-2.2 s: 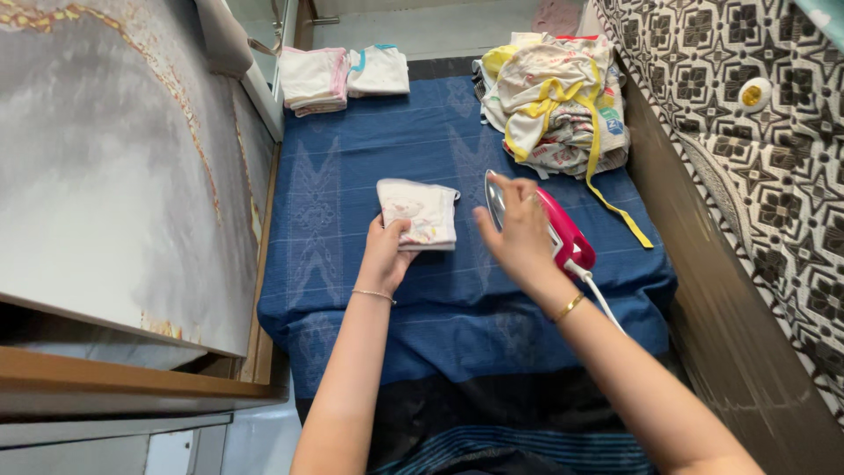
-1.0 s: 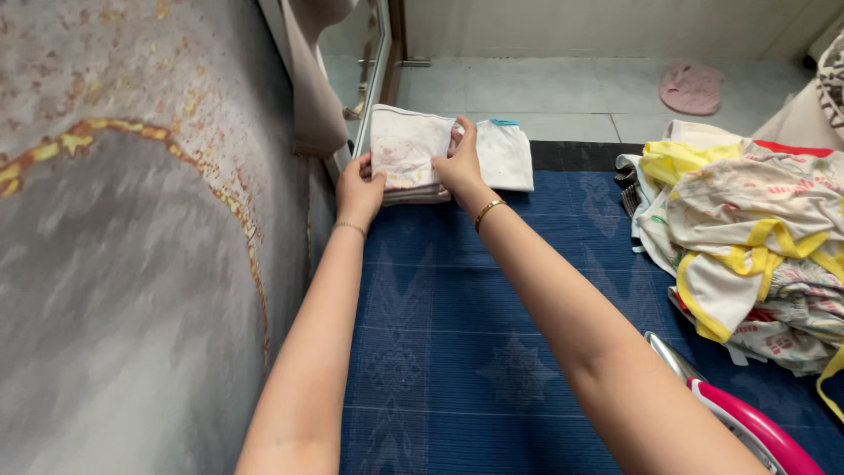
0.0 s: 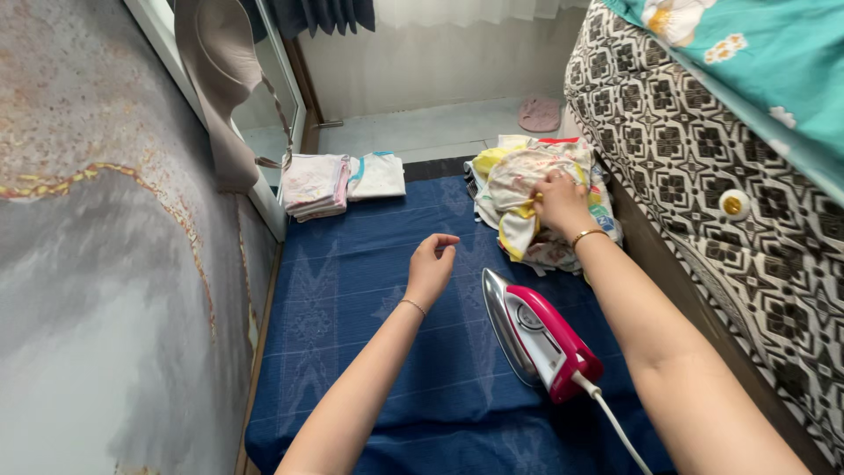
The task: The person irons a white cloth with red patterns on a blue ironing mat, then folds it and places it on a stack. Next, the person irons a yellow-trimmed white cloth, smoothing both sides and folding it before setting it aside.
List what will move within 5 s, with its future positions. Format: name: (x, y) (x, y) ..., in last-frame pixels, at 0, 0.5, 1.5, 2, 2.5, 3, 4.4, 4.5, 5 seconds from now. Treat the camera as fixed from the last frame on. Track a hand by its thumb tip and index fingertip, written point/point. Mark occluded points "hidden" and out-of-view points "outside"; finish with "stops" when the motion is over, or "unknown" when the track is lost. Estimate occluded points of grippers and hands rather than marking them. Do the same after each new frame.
yellow-trimmed white cloth: (531, 198) (430, 310) (353, 339) (349, 308) (304, 116) (375, 291) (368, 295) (367, 292) (355, 301)
pink and white iron: (541, 336) (541, 336) (541, 336) (541, 336) (541, 336) (541, 336) (466, 320) (446, 314) (399, 274)
left hand: (451, 247)/(455, 241) (396, 289)/(384, 270) (256, 307)/(249, 311) (231, 313)/(229, 315) (143, 189)/(145, 186) (315, 377)/(314, 375) (286, 355)/(268, 331) stops
right hand: (535, 205)/(533, 197) (383, 248)/(383, 240) (453, 276)/(441, 273) (474, 215)/(461, 214) (485, 51)/(463, 68) (495, 250)/(490, 241) (440, 300)/(440, 278) (418, 294)/(418, 273) (385, 258)/(378, 240)

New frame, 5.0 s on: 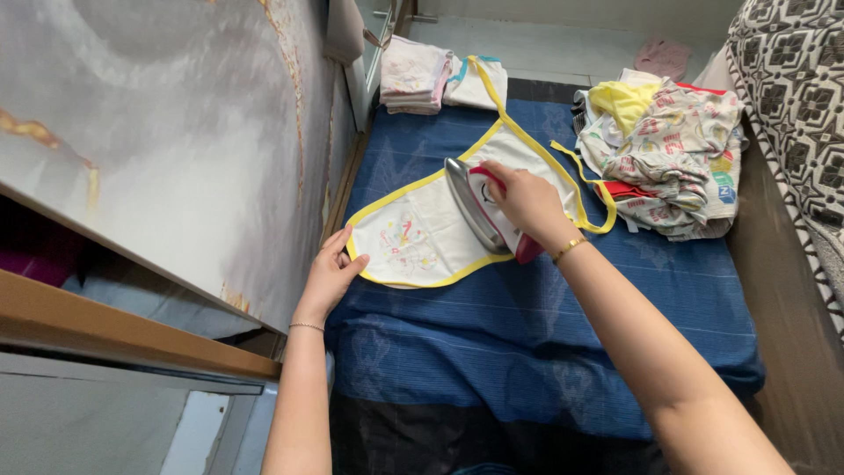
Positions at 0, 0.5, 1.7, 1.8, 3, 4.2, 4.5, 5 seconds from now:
pink and white iron: (492, 208) (482, 205) (445, 229) (441, 223) (458, 222) (517, 196) stops
left hand: (366, 258)/(350, 226) (361, 261)/(345, 226) (361, 264)/(345, 226) (361, 265)/(344, 227) (356, 263)/(342, 226) (349, 257)/(338, 223) stops
right hand: (490, 186)/(485, 167) (477, 183)/(469, 164) (424, 211)/(436, 209) (417, 197)/(431, 195) (438, 208)/(451, 198) (598, 230)/(603, 217) (622, 225)/(624, 225) (586, 241)/(590, 244)

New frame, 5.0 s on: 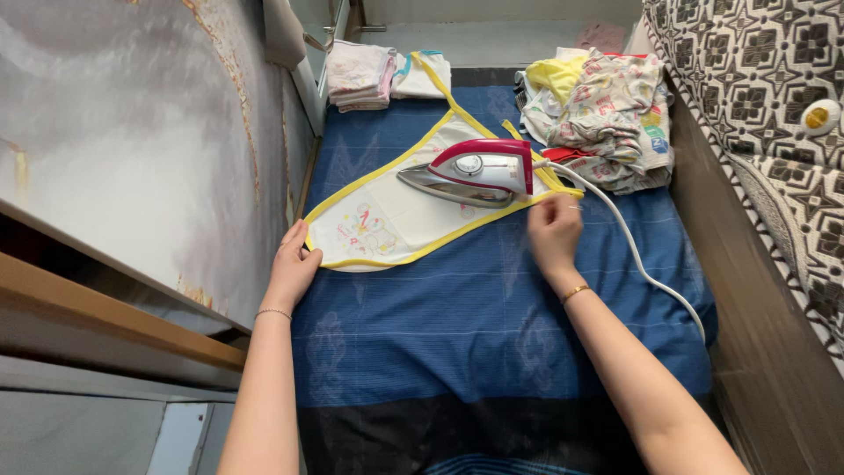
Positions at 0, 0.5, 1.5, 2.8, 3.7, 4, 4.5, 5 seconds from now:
yellow-trimmed white cloth: (422, 205) (412, 199) (419, 187) (422, 215) (404, 201) (407, 203) (411, 203) (421, 189)
pink and white iron: (472, 173) (478, 174) (516, 208) (485, 167) (471, 182) (476, 176) (459, 195) (446, 231)
left hand: (317, 253)/(304, 223) (320, 255)/(308, 224) (425, 227)/(409, 202) (446, 116)/(441, 113) (330, 234)/(314, 215) (322, 240)/(315, 226) (319, 242)/(312, 226) (314, 240)/(310, 227)
right hand: (540, 204)/(544, 206) (476, 148)/(470, 138) (514, 170)/(512, 164) (479, 120)/(479, 115) (464, 141)/(461, 134) (461, 131)/(460, 125) (447, 159)/(445, 153) (434, 200)/(430, 188)

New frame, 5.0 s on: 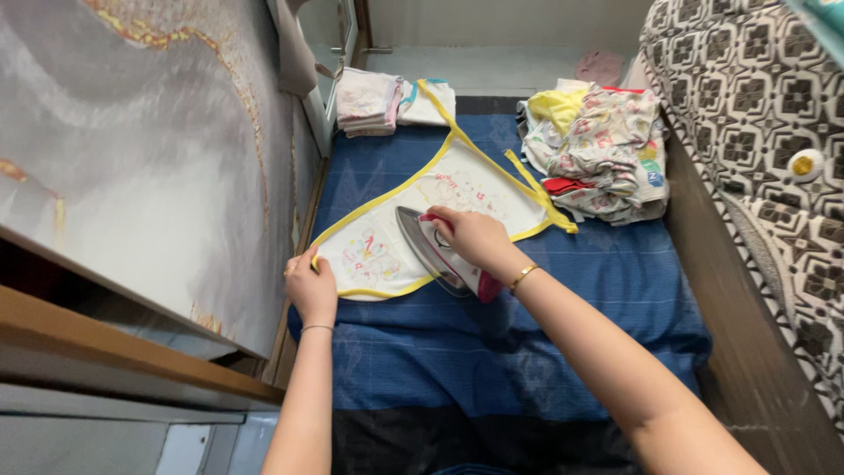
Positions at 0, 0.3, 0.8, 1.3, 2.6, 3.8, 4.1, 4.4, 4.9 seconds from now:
yellow-trimmed white cloth: (422, 211) (409, 225) (426, 206) (419, 214) (427, 206) (411, 214) (413, 219) (412, 220) (414, 209)
pink and white iron: (446, 252) (433, 222) (424, 251) (414, 272) (381, 254) (452, 236) (480, 202) (462, 221) (440, 244)
right hand: (435, 225)/(432, 213) (423, 190)/(419, 178) (413, 223)/(409, 211) (402, 256)/(393, 245) (367, 237)/(363, 234) (445, 214)/(438, 205) (472, 170)/(474, 163) (454, 200)/(449, 189) (432, 226)/(423, 216)

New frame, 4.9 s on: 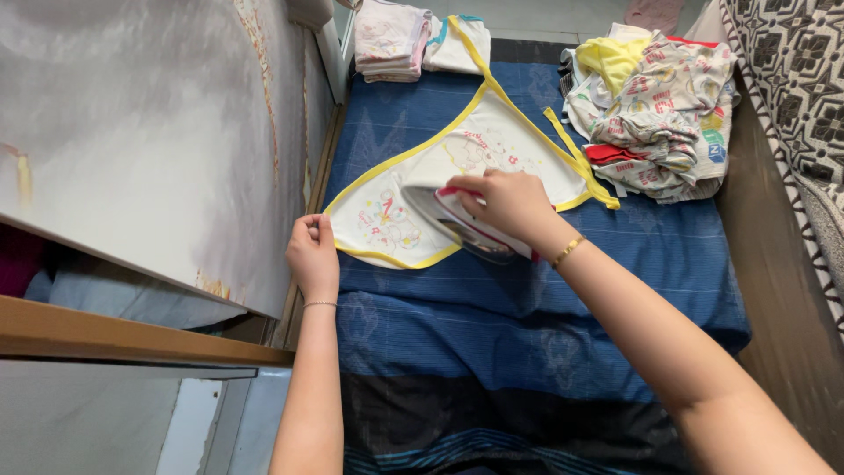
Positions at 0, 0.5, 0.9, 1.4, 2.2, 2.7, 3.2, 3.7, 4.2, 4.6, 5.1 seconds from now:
pink and white iron: (471, 222) (442, 241) (419, 246) (424, 243) (500, 191) (474, 219) (442, 238) (539, 167) (518, 154) (532, 176) (530, 161)
right hand: (463, 201)/(453, 189) (434, 229)/(425, 218) (412, 238)/(399, 227) (413, 232)/(406, 221) (495, 164)/(492, 152) (466, 196)/(462, 185) (423, 217)/(420, 203) (535, 132)/(536, 122) (512, 121)/(514, 112) (526, 141)/(530, 129) (524, 119)/(529, 117)

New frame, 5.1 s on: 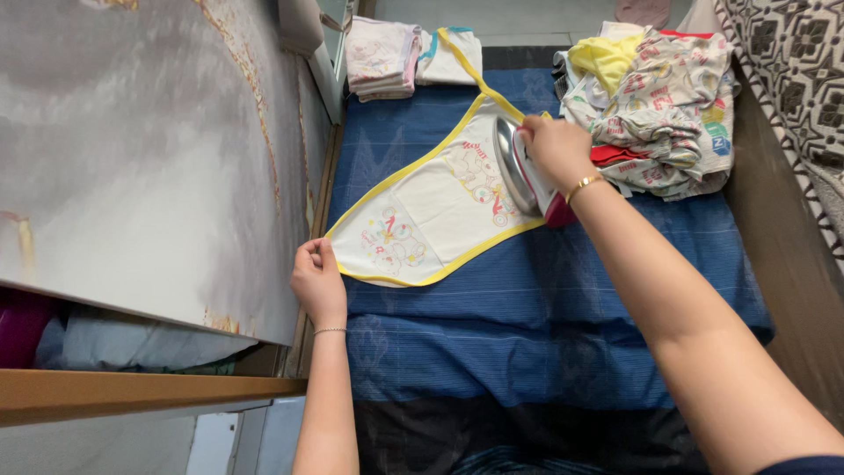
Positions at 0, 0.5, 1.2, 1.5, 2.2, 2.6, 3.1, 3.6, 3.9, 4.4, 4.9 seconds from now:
pink and white iron: (530, 170) (540, 199) (439, 242) (419, 294) (404, 280) (406, 286) (380, 256) (449, 192) (530, 168) (611, 239) (746, 183)
left hand: (325, 240)/(324, 244) (325, 240)/(323, 244) (352, 278)/(333, 247) (350, 278)/(330, 247) (346, 272)/(321, 257) (336, 264)/(322, 264) (352, 280)/(327, 271) (350, 284)/(337, 250) (350, 284)/(335, 251) (370, 279)/(362, 259) (414, 290)/(412, 271)
right hand: (521, 129)/(526, 127) (531, 164)/(536, 154) (419, 212)/(419, 206) (401, 280)/(394, 269) (379, 260)/(378, 252) (382, 274)/(376, 262) (351, 236)/(349, 226) (434, 167)/(429, 152) (519, 135)/(520, 123) (607, 207)/(638, 205) (751, 188)/(758, 195)

